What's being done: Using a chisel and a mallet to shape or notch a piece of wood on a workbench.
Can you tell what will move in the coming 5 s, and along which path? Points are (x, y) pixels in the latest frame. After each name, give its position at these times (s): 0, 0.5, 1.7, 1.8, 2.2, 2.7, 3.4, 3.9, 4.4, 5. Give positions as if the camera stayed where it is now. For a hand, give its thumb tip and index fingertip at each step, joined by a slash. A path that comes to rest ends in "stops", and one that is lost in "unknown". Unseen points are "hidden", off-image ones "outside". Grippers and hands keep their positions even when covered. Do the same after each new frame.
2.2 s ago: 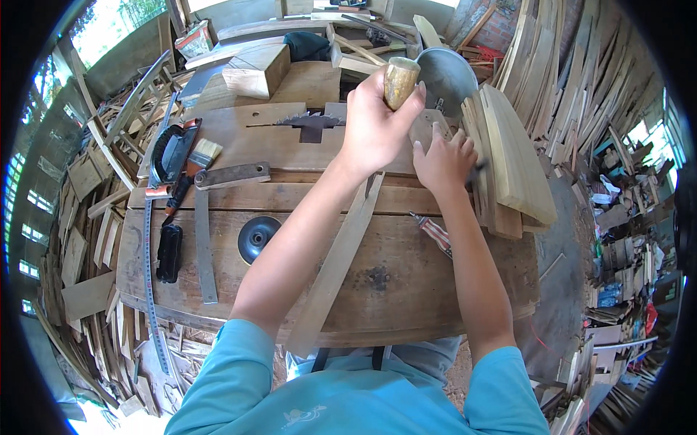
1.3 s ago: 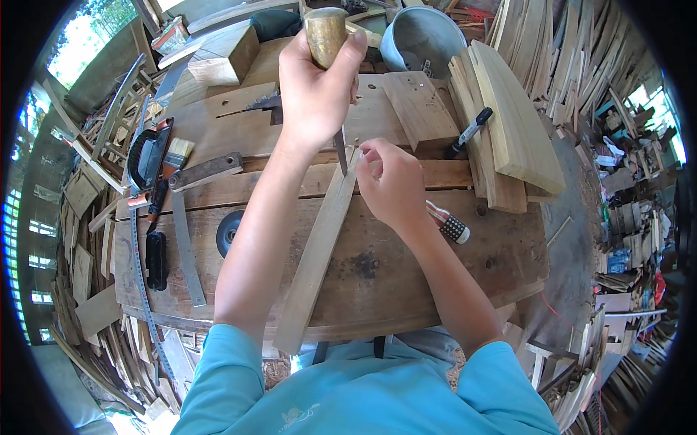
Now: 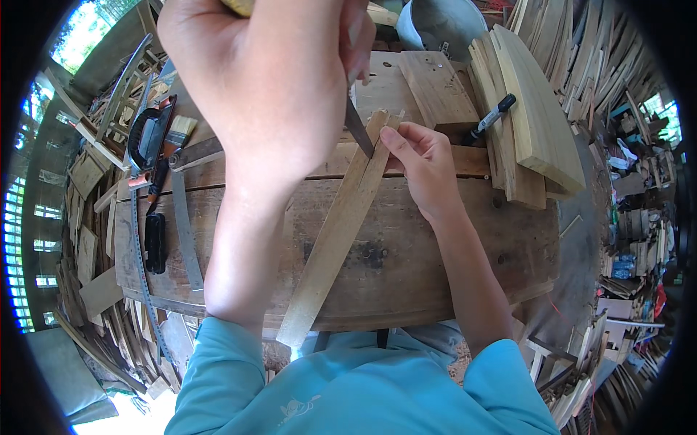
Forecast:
wooden-handled chisel: (340, 82) (298, 83) (328, 62) (319, 58) (346, 83) (215, 47) outside outside (316, 17) (322, 59)
thin notched wooden strip: (337, 232) (340, 239) (343, 253) (348, 250) (353, 244) (360, 244) (355, 250) (351, 254) (353, 263) (338, 280)
left hand: outside/(366, 15) outside outside outside unknown
right hand: (386, 127)/(373, 137) (376, 135)/(366, 144) (347, 158)/(349, 171) (349, 154)/(348, 166) (367, 138)/(364, 150) (362, 142)/(361, 154) (349, 164)/(349, 169) (346, 165)/(341, 171) (336, 179)/(332, 182) (311, 205)/(312, 212)

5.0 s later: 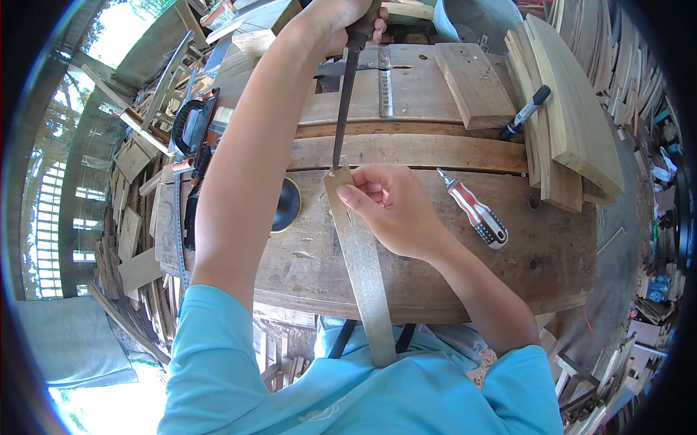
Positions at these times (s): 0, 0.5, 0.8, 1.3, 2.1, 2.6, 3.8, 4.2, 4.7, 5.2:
wooden-handled chisel: (353, 52) (336, 66) (317, 79) (311, 88) (312, 84) (324, 85) (273, 95) (309, 94) (309, 104) (280, 108)
thin notched wooden strip: (365, 269) (363, 269) (362, 269) (360, 269) (360, 267) (353, 274) (354, 272) (350, 279) stops
left hand: outside/(389, 3) outside/(354, 15) (328, 11)/(329, 26) (317, 24)/(322, 40) (322, 21)/(323, 37) (351, 7)/(344, 31) (248, 12)/(263, 32) (323, 4)/(323, 31) (326, 15)/(325, 42) (260, 28)/(271, 51)
right hand: (341, 192)/(343, 199) (339, 198)/(346, 208) (339, 201)/(340, 209) (336, 201)/(333, 205) (336, 192)/(334, 204) (329, 205)/(331, 215) (332, 211)/(334, 218) (326, 221)/(333, 228) stops

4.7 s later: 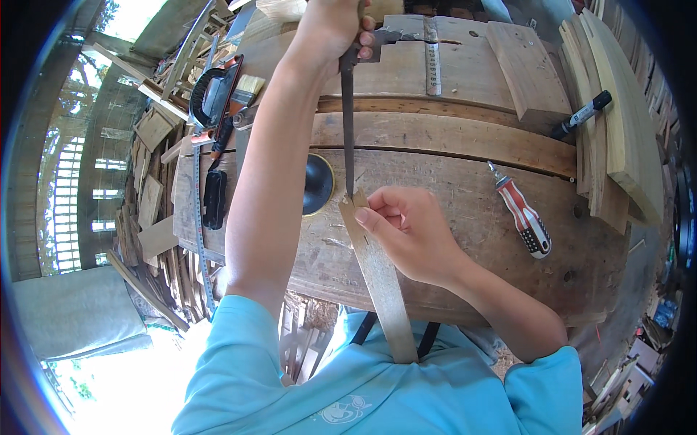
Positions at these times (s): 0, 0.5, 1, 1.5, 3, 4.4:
wooden-handled chisel: (346, 74) (313, 78) (335, 83) (312, 84) (339, 65) (369, 77)
left hand: outside/(367, 5) outside/(302, 13) outside/(342, 15) outside/(296, 19) outside/(335, 3) outside/(391, 24)
right hand: (361, 214)/(368, 221) (364, 212)/(369, 220) (362, 221)/(369, 227) (370, 212)/(374, 222) (371, 200)/(370, 213) (360, 216)/(368, 229)

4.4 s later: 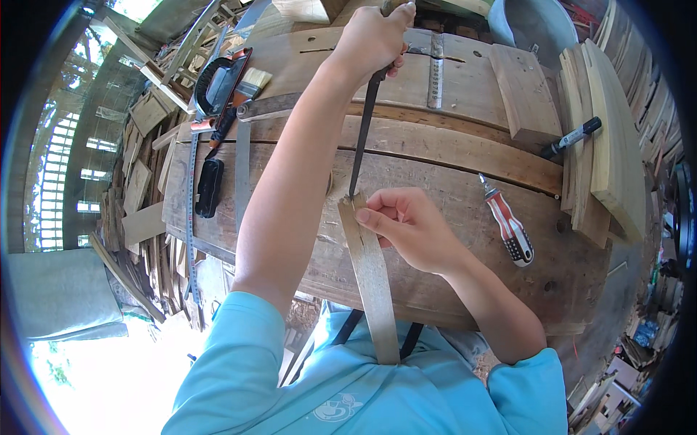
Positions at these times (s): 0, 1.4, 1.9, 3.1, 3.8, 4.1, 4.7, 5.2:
wooden-handled chisel: (374, 85) (329, 93) (370, 94) (349, 92) (347, 95) (363, 92) (352, 97) (351, 101)
thin notched wooden strip: (372, 278) (372, 283) (370, 283) (372, 281) (372, 282) (373, 285) (372, 287) (372, 293)
left hand: (411, 6)/(401, 37) (326, 8)/(335, 34) outside/(403, 34) outside/(363, 31) outside/(348, 15) outside/(374, 22) (369, 4)/(378, 36) (364, 16)/(364, 45)
right hand: (354, 215)/(360, 229) (354, 219)/(361, 232) (356, 218)/(363, 233) (366, 220)/(378, 224) (364, 218)/(376, 223) (365, 213)/(375, 219) (361, 217)/(372, 223) (363, 221)/(370, 227)

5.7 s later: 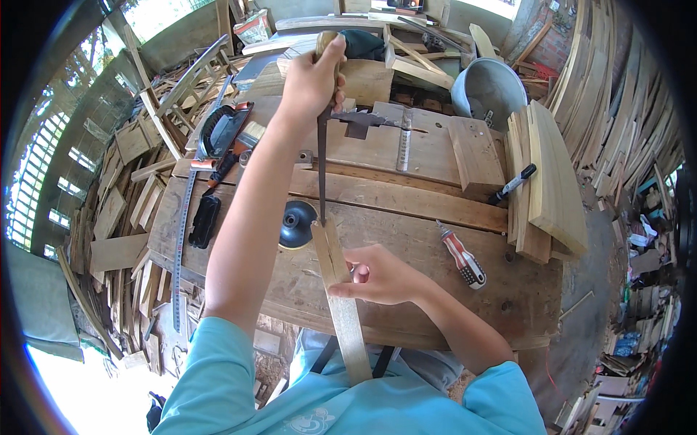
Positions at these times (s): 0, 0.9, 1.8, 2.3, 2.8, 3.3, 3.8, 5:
wooden-handled chisel: (323, 117) (319, 98) (278, 153) (278, 151) (273, 163) (278, 166) (273, 164) (250, 146)
thin notched wooden strip: (342, 304) (380, 269) (394, 264) (397, 258) (398, 253) (399, 255) (401, 250) (387, 262)
left hand: (344, 40)/(343, 63) (321, 8)/(328, 36) (245, 111)/(242, 135) (239, 110)/(238, 136) (227, 143)/(232, 158) (227, 157)/(234, 168) (216, 159)/(223, 171) (207, 106)/(204, 129)
right hand: (332, 288)/(341, 278) (357, 234)/(352, 246) (371, 219)/(359, 233) (379, 211)/(362, 230) (385, 209)/(368, 229) (390, 205)/(372, 228) (394, 207)/(374, 231) (367, 238)/(365, 266)

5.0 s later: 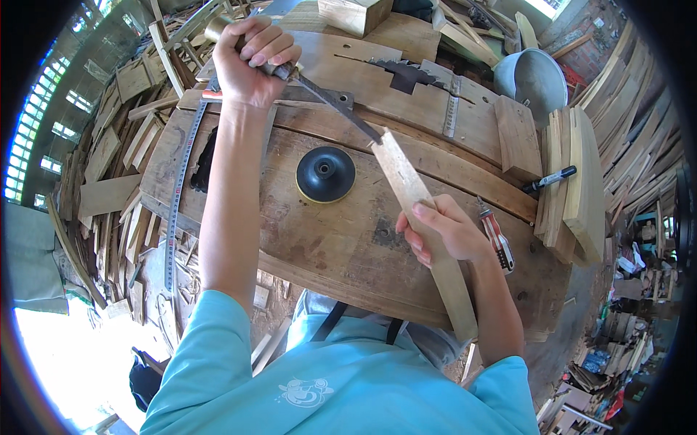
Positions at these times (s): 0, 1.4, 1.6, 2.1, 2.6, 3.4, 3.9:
wooden-handled chisel: (291, 74) (300, 81) (316, 104) (319, 108) (318, 92) (300, 86) (304, 88)
thin notched wooden strip: (430, 233) (446, 225) (448, 224) (456, 220) (463, 217) (448, 222) (456, 221)
left hand: (246, 19)/(235, 46) (235, 25)/(230, 60) (248, 61)/(253, 92) (243, 83)/(246, 108) (240, 64)/(242, 95) (229, 48)/(226, 78) (227, 55)/(225, 84)
right hand: (413, 203)/(403, 233) (432, 193)/(416, 219) (435, 184)/(419, 209) (446, 180)/(427, 206) (461, 178)/(438, 207) (436, 192)/(421, 219) (450, 191)/(429, 219)

